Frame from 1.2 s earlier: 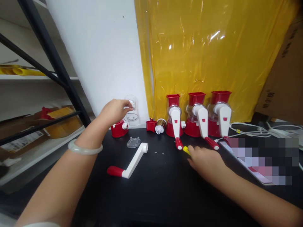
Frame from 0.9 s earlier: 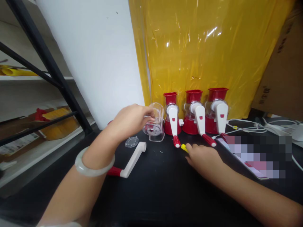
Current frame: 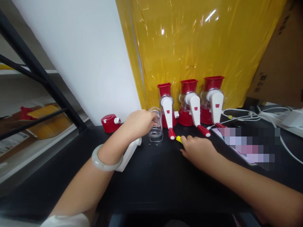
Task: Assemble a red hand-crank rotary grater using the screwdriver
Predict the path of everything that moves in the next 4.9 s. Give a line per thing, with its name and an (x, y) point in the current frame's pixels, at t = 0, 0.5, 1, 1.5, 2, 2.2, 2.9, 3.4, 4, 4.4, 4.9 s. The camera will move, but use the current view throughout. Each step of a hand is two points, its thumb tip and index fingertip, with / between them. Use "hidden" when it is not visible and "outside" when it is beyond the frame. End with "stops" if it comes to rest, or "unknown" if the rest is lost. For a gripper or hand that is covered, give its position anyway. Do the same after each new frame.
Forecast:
green and yellow screwdriver: (179, 139) (180, 139) (180, 140) (181, 142) (183, 145) stops
clear plastic grater housing: (155, 125) (149, 128) stops
small clear plastic cover: (126, 137) (126, 137) (128, 127) (130, 112) (130, 108) (143, 107) (148, 119) (148, 119) (149, 119) (149, 119) (150, 116)
left hand: (155, 124)/(153, 124) (140, 110)/(137, 109) (136, 131)/(131, 132) (134, 116)/(132, 117) (140, 124)/(140, 119) (145, 128)/(142, 120) (145, 128)/(143, 121) (146, 130)/(138, 115) (146, 129)/(143, 117) (145, 130)/(143, 116) (141, 127)/(139, 114)
right hand: (184, 149)/(186, 144) (184, 150)/(187, 145) (181, 148)/(185, 144) (167, 132)/(167, 126) (128, 120)/(126, 104) (139, 116)/(135, 99) (146, 121)/(143, 111) (146, 123)/(143, 113) (146, 123)/(141, 116) (146, 120)/(140, 116) (169, 132)/(171, 123)

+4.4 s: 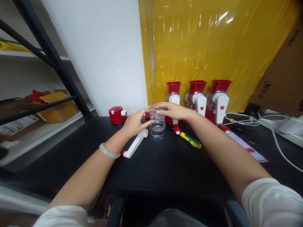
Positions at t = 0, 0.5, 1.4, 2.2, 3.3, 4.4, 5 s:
green and yellow screwdriver: (188, 139) (188, 139) (185, 138) (174, 142) (173, 143) stops
left hand: (154, 123)/(152, 111) (151, 120)/(149, 108) (149, 131)/(146, 128) (152, 141)/(154, 138) (153, 141)/(155, 138) (154, 142)/(155, 142) (154, 143)/(155, 142)
right hand: (156, 114)/(150, 110) (178, 126)/(178, 119) (193, 142)/(190, 139) (179, 146)/(176, 143) (177, 148)/(174, 145) (177, 151)/(174, 146) (178, 150)/(175, 146)

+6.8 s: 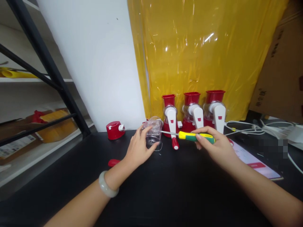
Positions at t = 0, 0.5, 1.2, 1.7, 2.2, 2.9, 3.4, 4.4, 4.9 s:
green and yellow screwdriver: (188, 136) (190, 135) (195, 135) (193, 137) (192, 138) (190, 139) (190, 138) (182, 128) (183, 132)
clear plastic grater housing: (153, 132) (152, 132) (158, 132) (156, 133) (156, 134) (157, 135) (157, 135) (158, 147) (161, 152)
small clear plastic cover: (154, 124) (154, 126) (161, 128) (160, 131) (160, 133) (161, 135) (162, 135) (149, 146) (152, 146)
small metal screw: (161, 131) (160, 128) (167, 131) (166, 135) hidden hidden hidden hidden hidden
left hand: (157, 143)/(151, 127) (157, 144)/(144, 124) (152, 144)/(164, 138) (149, 143)/(166, 141) (150, 144)/(168, 142) (153, 145)/(169, 144) (152, 146)/(170, 145) (152, 159)/(161, 135) (156, 159)/(162, 137)
right hand: (194, 135)/(194, 134) (196, 133)/(196, 133) (203, 129)/(204, 132) (200, 132)/(201, 135) (199, 133)/(200, 135) (196, 133)/(198, 137) (196, 133)/(198, 133) (190, 123)/(192, 120) (196, 122)/(196, 127)

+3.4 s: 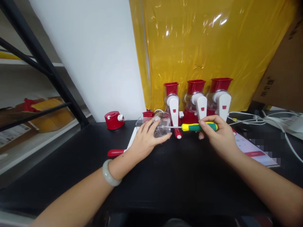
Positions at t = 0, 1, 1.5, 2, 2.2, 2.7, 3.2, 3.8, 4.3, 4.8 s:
green and yellow screwdriver: (192, 127) (184, 117) (186, 121) stops
clear plastic grater housing: (158, 124) (159, 136) (162, 141) (162, 142) (162, 142) (161, 140) stops
small clear plastic cover: (163, 124) (149, 135) (153, 135) (153, 135) (152, 133) (153, 131) stops
left hand: (153, 135)/(171, 134) (153, 147)/(163, 124) (157, 148)/(163, 126) (157, 147)/(162, 123) (158, 146)/(158, 125) stops
right hand: (199, 122)/(201, 122) (194, 111)/(196, 108) (200, 110)/(199, 117) (200, 114)/(196, 117) (198, 113)/(196, 116) (204, 112)/(197, 116) (200, 113)/(197, 116) (203, 113)/(196, 117) (200, 117)/(196, 117) (199, 113)/(197, 116)

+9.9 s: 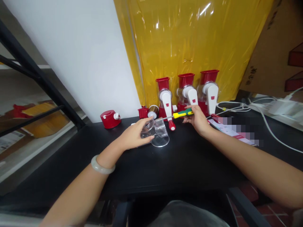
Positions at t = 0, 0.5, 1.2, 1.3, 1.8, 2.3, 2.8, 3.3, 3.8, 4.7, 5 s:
left hand: (153, 138)/(153, 118) (153, 138)/(153, 118) (153, 138)/(153, 118) (153, 138)/(154, 118) (153, 138)/(149, 119) (153, 138)/(147, 123) (154, 138)/(151, 131) (153, 138)/(153, 129) stops

